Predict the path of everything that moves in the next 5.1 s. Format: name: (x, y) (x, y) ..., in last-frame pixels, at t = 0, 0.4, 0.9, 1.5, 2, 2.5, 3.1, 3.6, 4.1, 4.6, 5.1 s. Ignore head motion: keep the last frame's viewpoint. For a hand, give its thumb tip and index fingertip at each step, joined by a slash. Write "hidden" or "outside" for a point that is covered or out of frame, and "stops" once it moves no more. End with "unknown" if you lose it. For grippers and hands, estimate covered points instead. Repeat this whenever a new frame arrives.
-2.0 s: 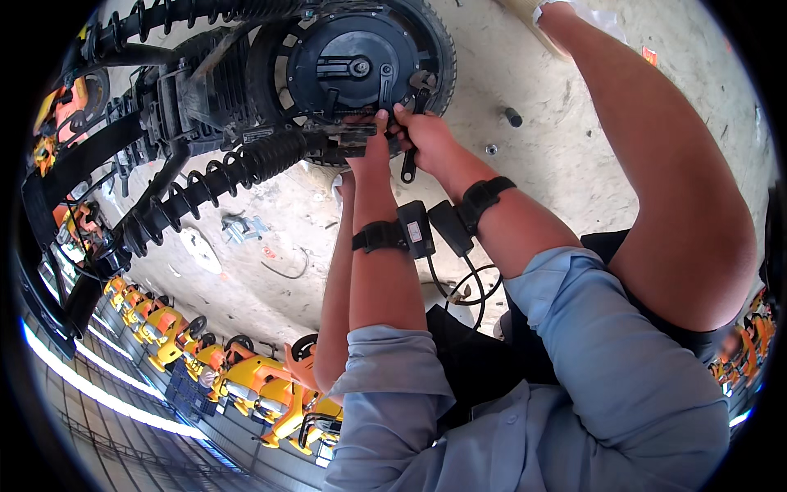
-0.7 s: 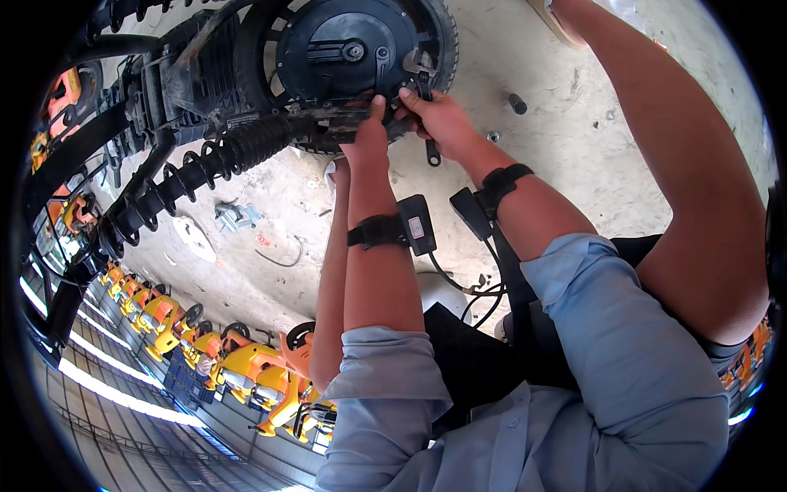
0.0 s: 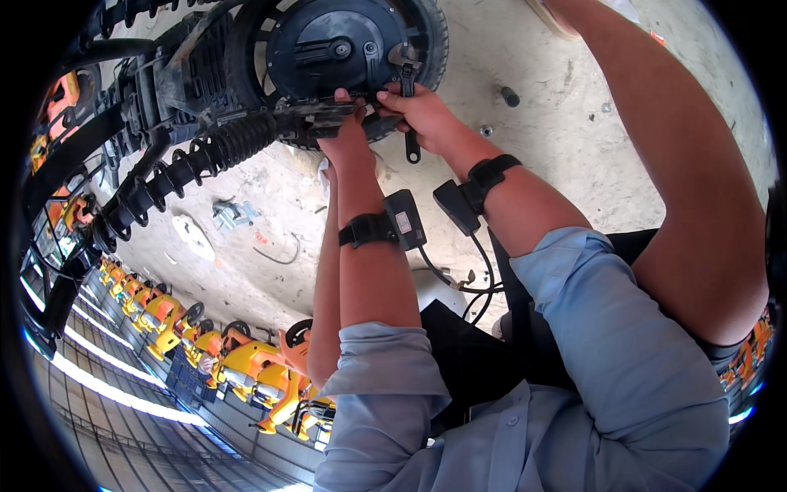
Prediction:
black-handled adjustable wrench: (408, 101) (405, 98) (406, 97) (436, 115) (447, 114) (443, 112) (431, 101) (431, 104) (435, 95) (429, 82) (429, 91)
left hand: (342, 92)/(343, 96) (354, 93)/(346, 99) (358, 94)/(355, 100) (382, 95)/(381, 94) (379, 97)/(374, 91) (378, 94)/(375, 89) (375, 91)/(372, 88) (371, 90)/(368, 89) (361, 93)/(361, 97) (366, 86)/(368, 91) (367, 82)/(369, 87)
right hand: (382, 93)/(385, 92) (377, 99)/(382, 92) (376, 101)/(381, 95) (419, 92)/(422, 109) (424, 103)/(441, 120) (420, 104)/(440, 121) (418, 103)/(430, 109) (416, 102)/(424, 109) (423, 101)/(431, 102) (424, 88)/(439, 89) (422, 94)/(433, 101)

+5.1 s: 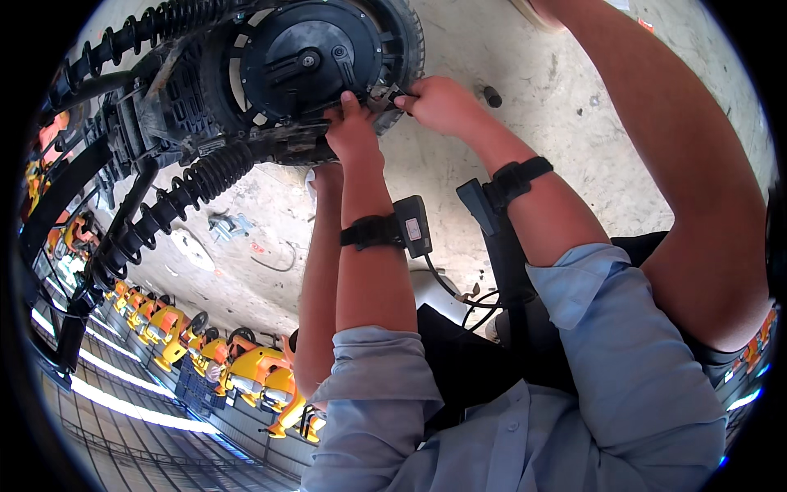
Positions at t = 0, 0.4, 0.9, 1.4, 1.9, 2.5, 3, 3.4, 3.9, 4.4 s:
black-handled adjustable wrench: (409, 96) (412, 88) (407, 105) (408, 100) (418, 90) (411, 99) (429, 96) (400, 94) stops
left hand: (346, 92)/(349, 95) (345, 91)/(349, 94) (339, 89)/(346, 94) (349, 92)/(353, 95) (354, 97)/(359, 96) (345, 88)/(351, 93) (354, 84)/(361, 85) (363, 90)/(367, 89) (361, 94)/(359, 97) (361, 96)/(357, 95)
right hand: (402, 100)/(414, 106) (400, 89)/(413, 96) (395, 103)/(401, 114) (398, 97)/(404, 113) (407, 95)/(422, 102) (400, 99)/(408, 112) (397, 75)/(404, 93) (369, 74)/(377, 90) (374, 84)/(379, 92) (375, 91)/(374, 94)

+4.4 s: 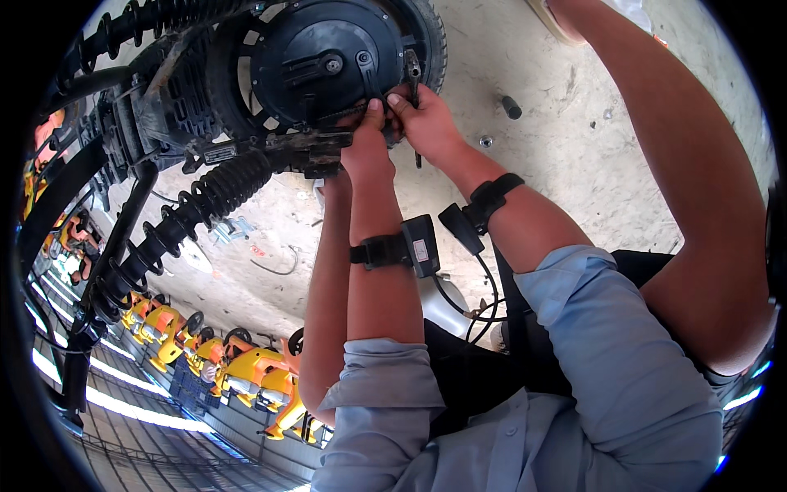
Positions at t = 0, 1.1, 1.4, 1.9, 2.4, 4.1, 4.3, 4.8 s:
black-handled adjustable wrench: (414, 101) (453, 101) (459, 83) (435, 66) (441, 67) (420, 79) (419, 74) (424, 72)
right hand: (392, 98)/(390, 101) (444, 110)/(447, 102) (449, 97)/(448, 90) (427, 88)/(426, 87) (400, 93)/(431, 90) (399, 90)/(409, 94) stops

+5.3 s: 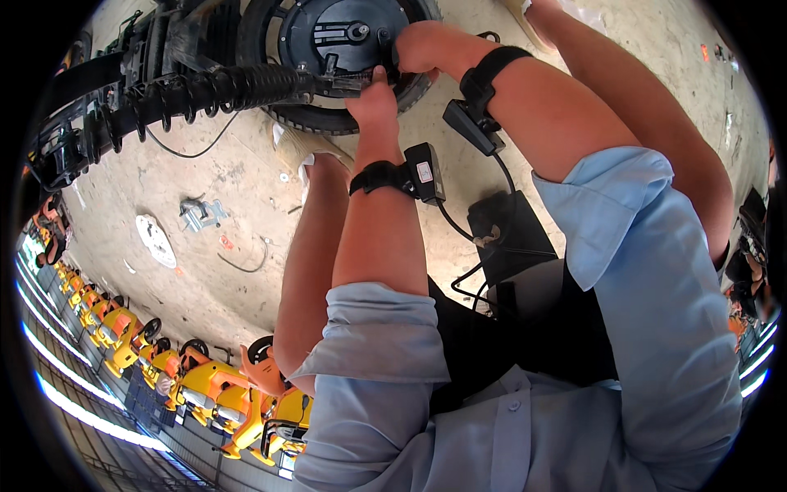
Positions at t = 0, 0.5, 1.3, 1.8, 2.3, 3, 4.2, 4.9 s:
black-handled adjustable wrench: (435, 52) (436, 54) (430, 64) (434, 97) (440, 85) (447, 80) (442, 63) (462, 103)
left hand: (374, 67)/(377, 72) (377, 66)/(382, 72) (392, 66)/(388, 67) (391, 76)/(384, 73) (385, 71)/(379, 70) (381, 81)/(371, 78) (380, 98)/(371, 91) (388, 72)/(377, 73)
right hand: (413, 62)/(422, 72) (417, 62)/(416, 64) (427, 72)/(444, 75) (410, 73)/(414, 86) (423, 96)/(428, 89) (440, 46)/(439, 57) (426, 94)/(425, 84) (443, 125)/(444, 113)

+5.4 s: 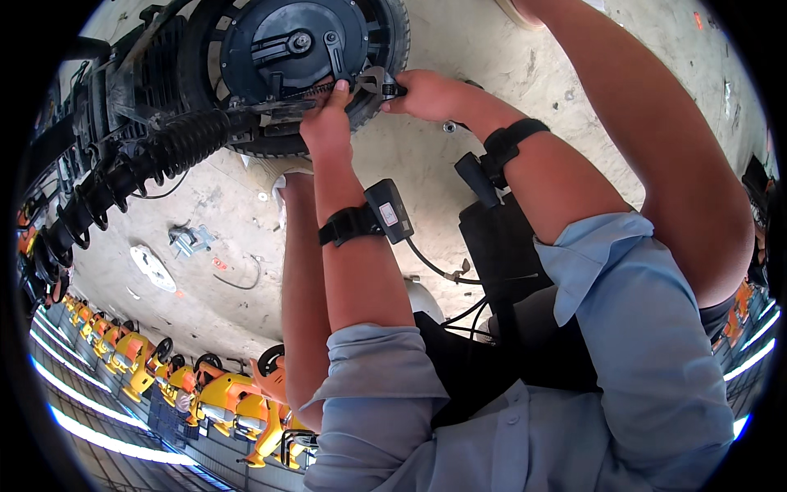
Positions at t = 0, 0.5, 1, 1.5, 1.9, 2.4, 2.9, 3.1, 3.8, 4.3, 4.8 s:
black-handled adjustable wrench: (416, 96) (389, 120) (380, 125) (368, 128) (364, 121) (364, 118) (368, 117) (372, 110) (402, 75) (385, 62) (389, 63)
left hand: (342, 83)/(332, 80) (339, 75)/(331, 74) (338, 69)/(343, 72) (335, 70)/(335, 69) (336, 70)/(334, 67) (331, 66)/(337, 74) (326, 70)/(342, 78) (323, 65)/(339, 67) (334, 68)/(328, 68) (348, 59)/(350, 60) (340, 66)/(337, 69)
right hand: (378, 109)/(397, 104) (357, 103)/(367, 115) (349, 100)/(357, 110) (346, 93)/(348, 103) (345, 89)/(346, 101) (348, 85)/(351, 99) (351, 82)/(354, 96) (353, 78)/(358, 90) (366, 40)/(375, 55) (350, 45)/(361, 50) (351, 51)/(359, 55)

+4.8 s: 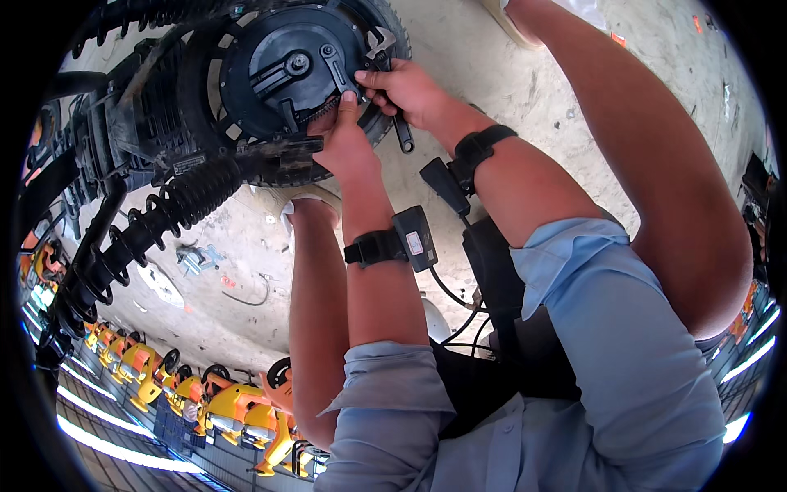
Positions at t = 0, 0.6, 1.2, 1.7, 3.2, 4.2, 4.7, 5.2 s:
black-handled adjustable wrench: (393, 91) (393, 96) (386, 98) (389, 98) (388, 106) (393, 111) (385, 109) (380, 119)
left hand: (344, 96)/(341, 98) (343, 101)/(336, 104) (342, 109)/(321, 109) (337, 109)/(317, 116) (338, 108)/(317, 119) (346, 110)/(319, 114) (315, 131)/(323, 131) (309, 142)/(322, 136)
right hand: (355, 79)/(363, 82) (354, 80)/(361, 91) (350, 94)/(357, 99) (356, 98)/(356, 94) (357, 82)/(358, 104) (355, 90)/(361, 105) (349, 109)/(359, 105) (351, 113)/(359, 111)

